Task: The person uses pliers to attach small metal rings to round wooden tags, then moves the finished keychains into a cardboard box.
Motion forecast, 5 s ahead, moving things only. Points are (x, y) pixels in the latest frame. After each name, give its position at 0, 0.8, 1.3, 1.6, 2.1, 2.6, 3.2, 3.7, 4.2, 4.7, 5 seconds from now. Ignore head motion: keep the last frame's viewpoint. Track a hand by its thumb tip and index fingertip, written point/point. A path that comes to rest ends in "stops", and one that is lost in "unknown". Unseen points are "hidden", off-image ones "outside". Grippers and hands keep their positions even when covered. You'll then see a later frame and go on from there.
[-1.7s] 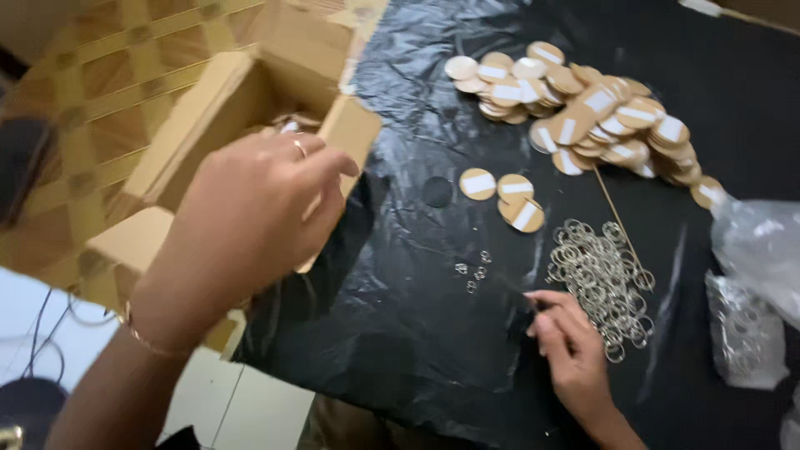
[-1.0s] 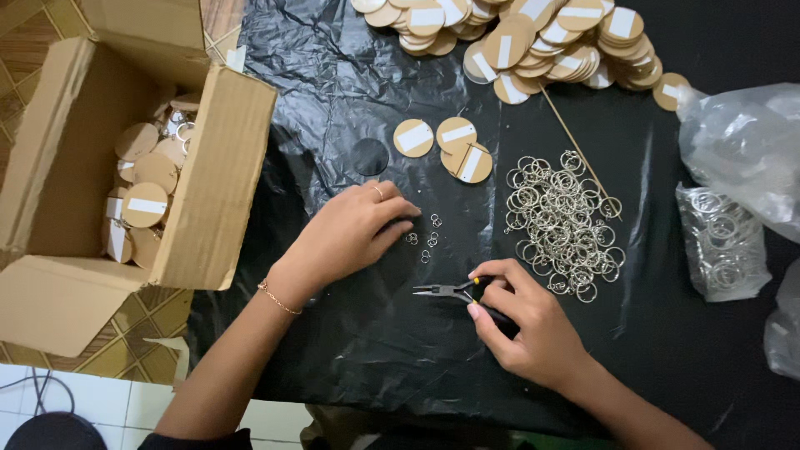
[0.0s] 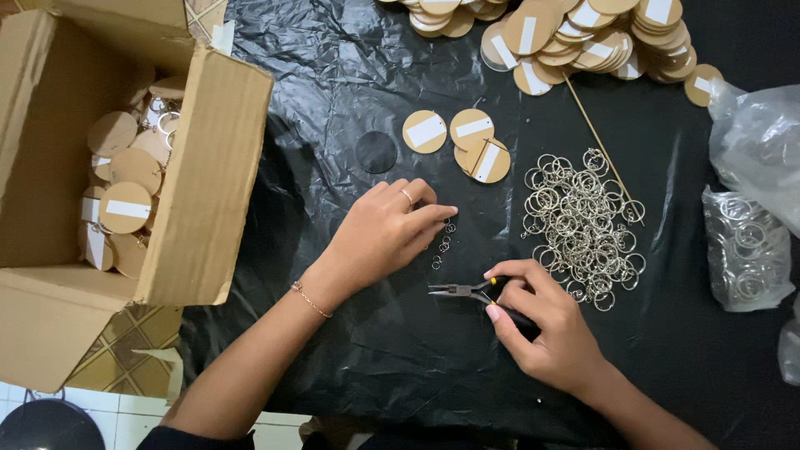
needle-nose pliers: (476, 292) (500, 253) (502, 254) (502, 256) (503, 256) (503, 257) (503, 259) (529, 242) (541, 240) (517, 256) (508, 263)
round wooden tag: (489, 161) (489, 161) (489, 161) (489, 161) (489, 161) (489, 161) (489, 161) (490, 160) (450, 169) (445, 226) (439, 239)
small metal jump ring: hidden (454, 238) (451, 239) (450, 241) (454, 247) (453, 250) (454, 250) (487, 222) (500, 213) (474, 236) (467, 246)
left hand: (441, 220)/(448, 212) (449, 241)/(448, 237) (447, 241)/(449, 237) (447, 246)/(447, 242) (446, 256)/(450, 253) (446, 260)/(449, 247) (442, 239)/(452, 231) (468, 192)/(487, 155) (455, 173)/(450, 173) (439, 230)/(450, 221) (442, 231)/(457, 223)
right hand: (494, 308)/(504, 319) (515, 280)/(516, 278) (517, 278)/(519, 280) (519, 279)/(529, 288) (520, 276)/(530, 273) (520, 274)/(527, 274) (519, 275)/(531, 281) (549, 264)/(550, 287) (560, 261)/(559, 291) (542, 268)/(551, 304) (534, 270)/(549, 310)

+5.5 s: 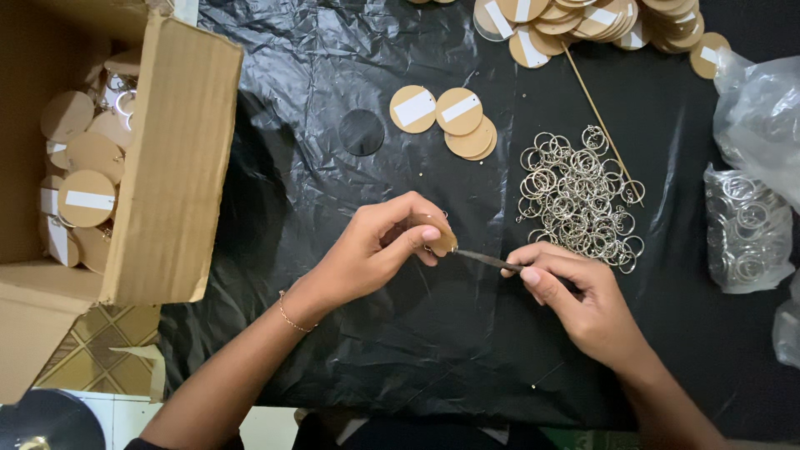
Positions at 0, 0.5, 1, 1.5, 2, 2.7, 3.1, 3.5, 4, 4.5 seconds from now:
needle-nose pliers: (498, 262) (495, 266) (503, 268) (505, 265) (495, 260) (499, 261) (497, 265) (492, 274) (491, 284) (493, 281)
round wooden tag: (432, 234) (428, 249) (432, 255) (433, 253) (424, 237) (427, 238) (427, 241) (426, 248) (427, 260) (425, 263)
small metal jump ring: (455, 250) (451, 256) (455, 257) (462, 255) (454, 249) (457, 249) (456, 252) (450, 263) (450, 275) (451, 275)
left hand: (439, 228)/(454, 228) (454, 266)/(452, 244) (455, 268)/(455, 255) (454, 258)/(458, 250) (454, 250)/(459, 247) (455, 251)/(460, 249) (452, 257)/(437, 240) (456, 275)/(440, 246) (460, 289)/(443, 263) (453, 285)/(453, 275)
right hand: (529, 268)/(548, 307) (519, 268)/(536, 303) (520, 276)/(526, 300) (524, 275)/(530, 298) (524, 277)/(510, 298) (526, 276)/(525, 303) (526, 274)/(537, 314) (520, 276)/(535, 317) (515, 281)/(539, 319) (512, 276)/(539, 320)

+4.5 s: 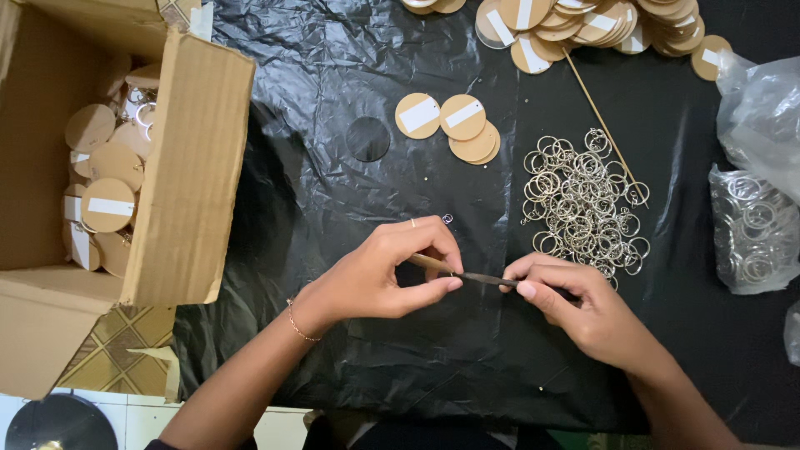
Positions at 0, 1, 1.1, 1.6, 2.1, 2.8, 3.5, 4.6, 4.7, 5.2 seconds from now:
needle-nose pliers: (498, 281) (500, 282) (500, 277) (516, 249) (510, 253) (513, 249) (512, 252) (509, 260) (509, 263) (507, 267)
round wooden tag: (430, 262) (432, 262) (434, 258) (418, 236) (417, 248) (422, 251) (421, 256) (440, 243) (441, 245) (439, 256)
small metal jump ring: (456, 275) (456, 272) (456, 266) (445, 237) (459, 241) (462, 239) (460, 247) (465, 254) (464, 256) (459, 267)
left hand: (458, 285)/(458, 274) (453, 281)/(453, 272) (457, 277)/(458, 266) (453, 246)/(459, 234) (454, 245)/(457, 239) (458, 244)/(463, 239) (458, 249)/(462, 254) (453, 256)/(462, 237) (458, 267)/(460, 243) (469, 281)/(453, 263)
right hand: (516, 275)/(543, 319) (523, 287)/(540, 315) (526, 284)/(541, 312) (537, 266)/(543, 284) (529, 271)/(535, 288) (533, 267)/(538, 277) (526, 268)/(538, 279) (530, 271)/(532, 301) (531, 271)/(535, 302) (530, 274)/(542, 304)

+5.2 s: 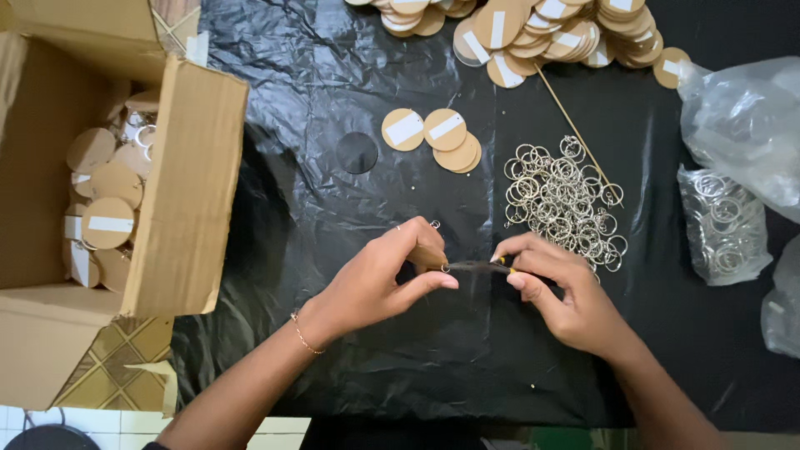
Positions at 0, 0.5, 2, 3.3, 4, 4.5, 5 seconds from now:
needle-nose pliers: (491, 266) (489, 289) (489, 280) (490, 242) (483, 250) stops
round wooden tag: (426, 257) (428, 280) (423, 267) (376, 215) stops
small metal jump ring: (445, 267) (449, 300) (444, 276) (362, 157) (355, 166) (363, 166) (363, 176)
left hand: (455, 279)/(439, 263) (457, 318)/(440, 298) (454, 288)/(438, 280) (386, 195)/(379, 178) (364, 169)/(349, 156) (361, 178)/(362, 158) (366, 185)/(357, 174)
right hand: (513, 271)/(526, 299) (511, 284)/(529, 310) (511, 279)/(534, 315) (506, 256)/(514, 266) (499, 263)/(506, 272) stops

